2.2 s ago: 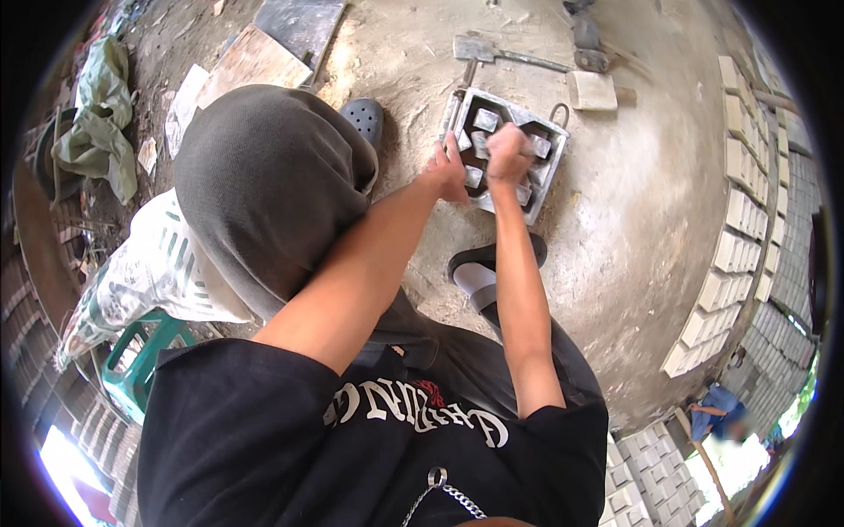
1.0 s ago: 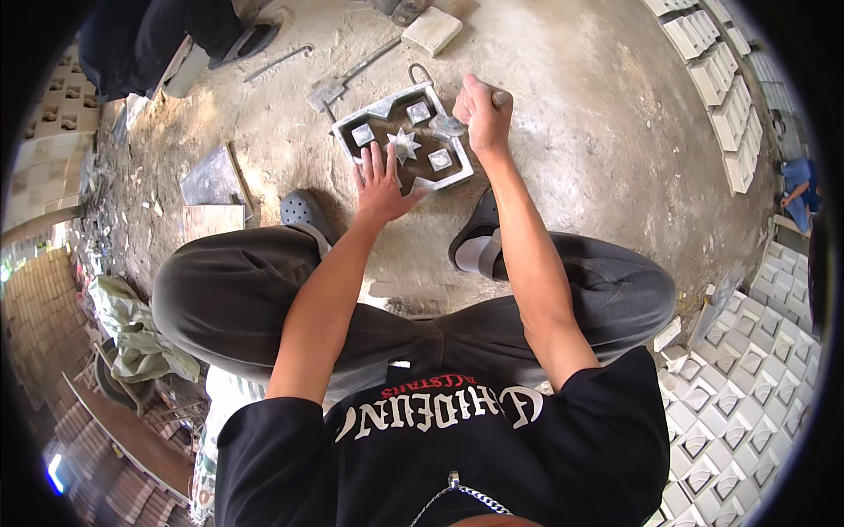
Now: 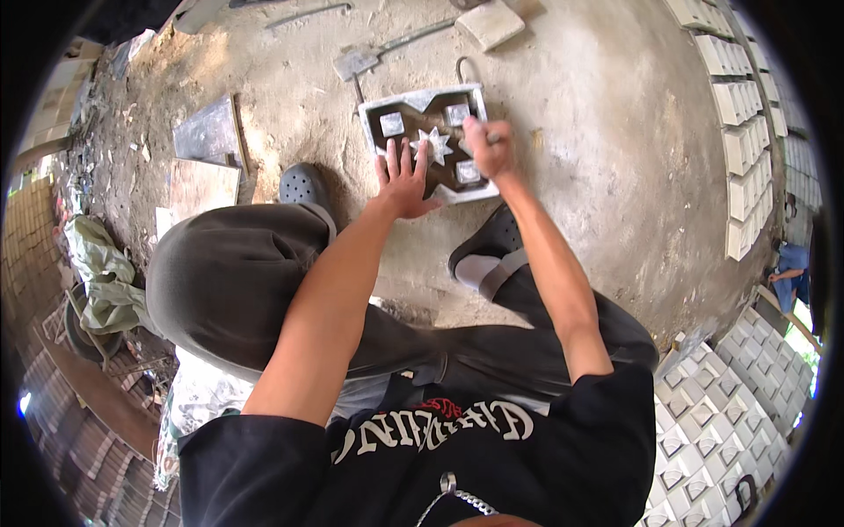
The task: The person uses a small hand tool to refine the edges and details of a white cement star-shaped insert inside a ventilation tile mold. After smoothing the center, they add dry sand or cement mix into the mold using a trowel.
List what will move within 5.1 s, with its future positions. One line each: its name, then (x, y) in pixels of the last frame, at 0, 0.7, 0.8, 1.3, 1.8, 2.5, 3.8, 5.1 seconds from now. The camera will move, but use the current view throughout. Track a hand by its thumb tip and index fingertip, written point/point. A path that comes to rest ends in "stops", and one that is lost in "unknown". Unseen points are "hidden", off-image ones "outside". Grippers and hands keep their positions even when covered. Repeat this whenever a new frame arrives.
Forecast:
green-handled metal tamper: (483, 138) (495, 141) (484, 146) (487, 142) (482, 138) (555, 147) (531, 187) (531, 187)
right hand: (475, 127)/(479, 149) (498, 114)/(483, 136) (488, 118)/(477, 139) (483, 114)/(472, 137) (485, 114)/(472, 135) (607, 130)/(594, 149) (519, 93)/(540, 85) (483, 175)/(478, 181)

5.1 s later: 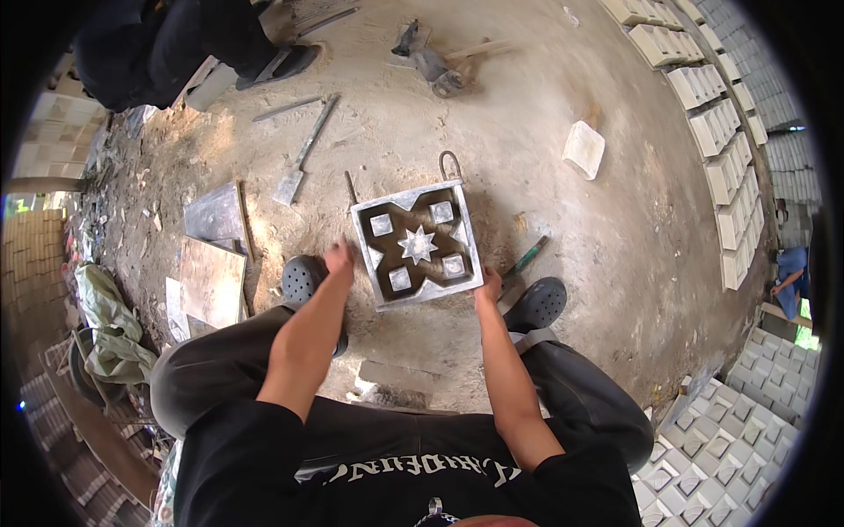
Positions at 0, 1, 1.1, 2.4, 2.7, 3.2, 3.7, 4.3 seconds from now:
square metal tile mold with star pattern: (417, 245) (416, 252) (416, 252) (404, 208) (397, 210) (407, 155) (417, 120) (426, 95)
left hand: (329, 237)/(333, 247) (372, 293)/(381, 286) (372, 293)/(382, 285) (352, 232)/(365, 221) (354, 224)/(366, 214) (345, 206)/(350, 203) (357, 173)/(358, 169) (377, 147)/(366, 145)
right hand: (471, 259)/(467, 265) (466, 277)/(462, 282) (466, 277)/(461, 282) (458, 254)/(454, 254) (451, 254)/(446, 259) (464, 205)/(461, 214) (467, 172)/(465, 176) (471, 148)/(477, 143)

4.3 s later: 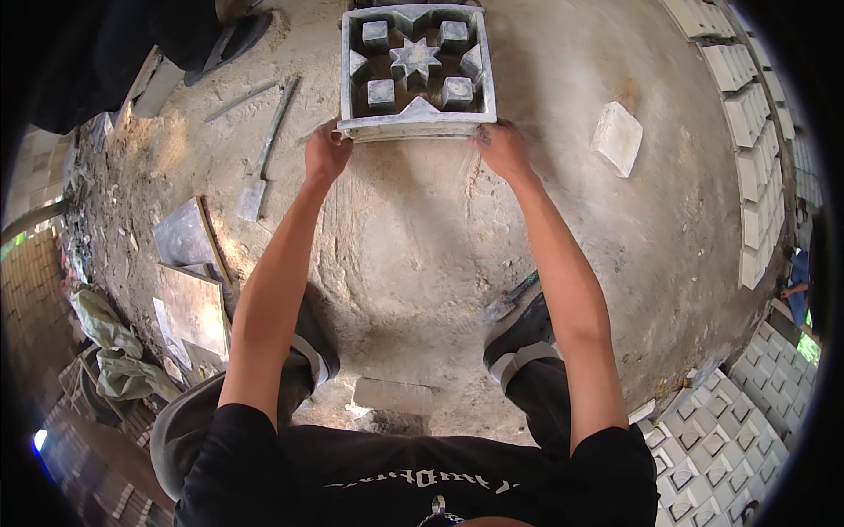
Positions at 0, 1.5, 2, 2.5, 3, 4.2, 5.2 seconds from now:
square metal tile mold with star pattern: (415, 66) (409, 62) (415, 95) stops
concrete block: (392, 404) (392, 404) (392, 404) (392, 404) (398, 408) (407, 306) (408, 232)
gray square plate: hidden hidden hidden hidden (398, 460) (412, 378) (418, 337)
left hand: (356, 136)/(343, 134) (363, 142)/(342, 130) (375, 343)/(357, 342) (371, 374)/(361, 387) (368, 389)/(373, 400) (371, 275)/(367, 291) (413, 298)/(412, 242)
right hand: (476, 133)/(484, 125) (472, 139)/(477, 129) (430, 347)/(449, 355) (415, 386)/(422, 408) (447, 402)/(421, 419) (458, 295)/(431, 317) (473, 318)/(477, 317)

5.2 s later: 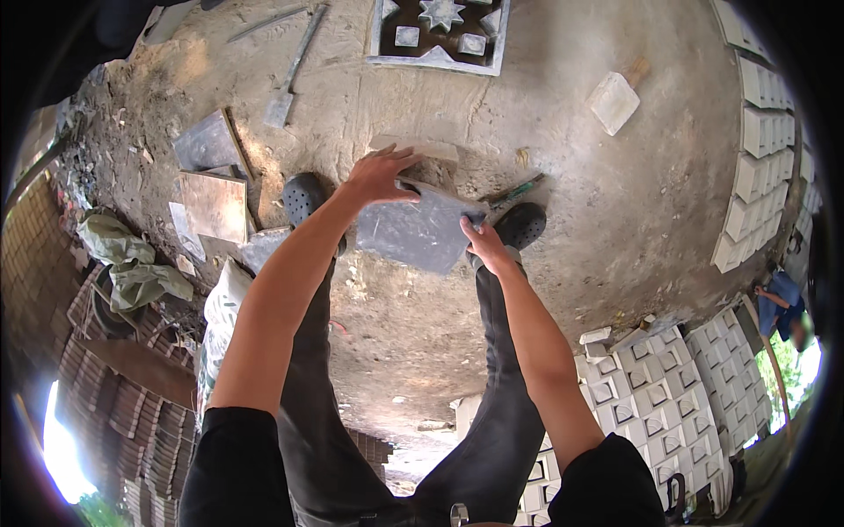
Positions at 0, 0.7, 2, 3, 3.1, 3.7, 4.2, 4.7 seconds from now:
green-handled metal tamper: (509, 194) (509, 194) (509, 194) hidden hidden (680, 115) (586, 43) (588, 46)
left hand: (418, 198)/(421, 154) (404, 196)/(412, 164) (402, 214)/(428, 182) (486, 81)/(487, 71) (495, 33)/(497, 27) (399, 2)/(355, 0) (409, 33)/(372, 23) (408, 16)/(376, 13)
right hand: (461, 219)/(464, 217) (446, 198)/(453, 192) unknown

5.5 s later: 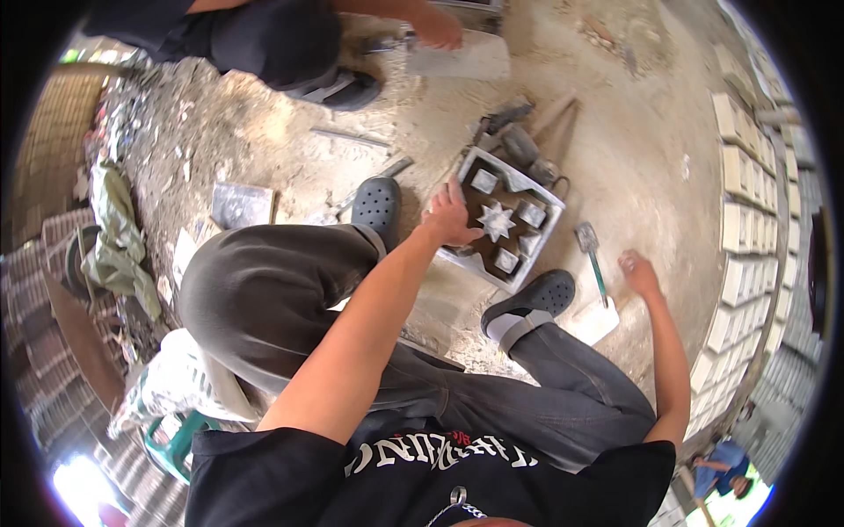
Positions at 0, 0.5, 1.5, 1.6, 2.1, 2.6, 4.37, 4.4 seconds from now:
square metal tile mold with star pattern: (497, 220) (497, 218) (490, 213) (488, 212) (485, 213) (483, 214) (460, 208) (460, 208)
flat rectangular finishing trowel: (458, 54) (458, 54) (458, 54) (458, 54) (458, 54) (458, 54) (421, 70) (422, 65)
left hand: (481, 236)/(449, 178) (488, 234)/(450, 177) (484, 234)/(445, 172) (480, 232)/(445, 170) (478, 235)/(440, 170) (478, 235)/(439, 171) (428, 75)/(407, 76) (422, 66)/(401, 70)
right hand: (621, 261)/(625, 255) (582, 263)/(586, 252) (626, 298)/(630, 290) (622, 298)/(627, 290) (582, 292)/(587, 283) (594, 275)/(601, 263) (591, 359)/(590, 356) (604, 346)/(603, 342)

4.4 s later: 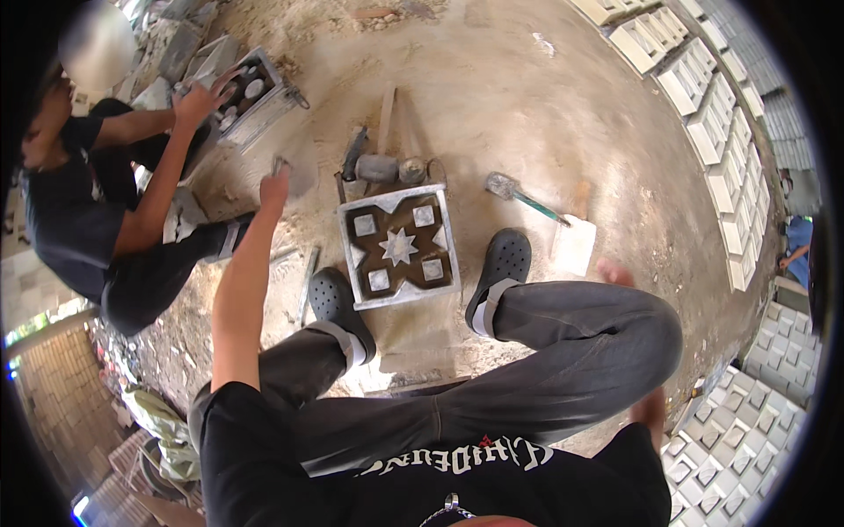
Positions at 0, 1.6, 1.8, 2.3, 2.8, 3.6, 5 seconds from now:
square metal tile mold with star pattern: (398, 246) (419, 264) (426, 273) (435, 288) (430, 291) (427, 285) (423, 241)
flat rectangular finishing trowel: (280, 170) (460, 115) (447, 90) stops
wooden-handled mason's trowel: (392, 11) (392, 11) (392, 11) (392, 11) (417, 16) (397, 30) (414, 100)
left hand: (285, 167)/(277, 180) (409, 236)/(392, 191) (413, 235)/(397, 191) (414, 243)/(398, 205) (413, 241)/(399, 205) (410, 236)/(393, 198) (358, 193)/(361, 194)
right hand: (603, 267)/(602, 263) (464, 110)/(471, 112) (450, 93)/(458, 97) (404, 46)/(407, 36) (398, 32)/(394, 23) (419, 43)/(424, 36) (464, 111)/(459, 94)

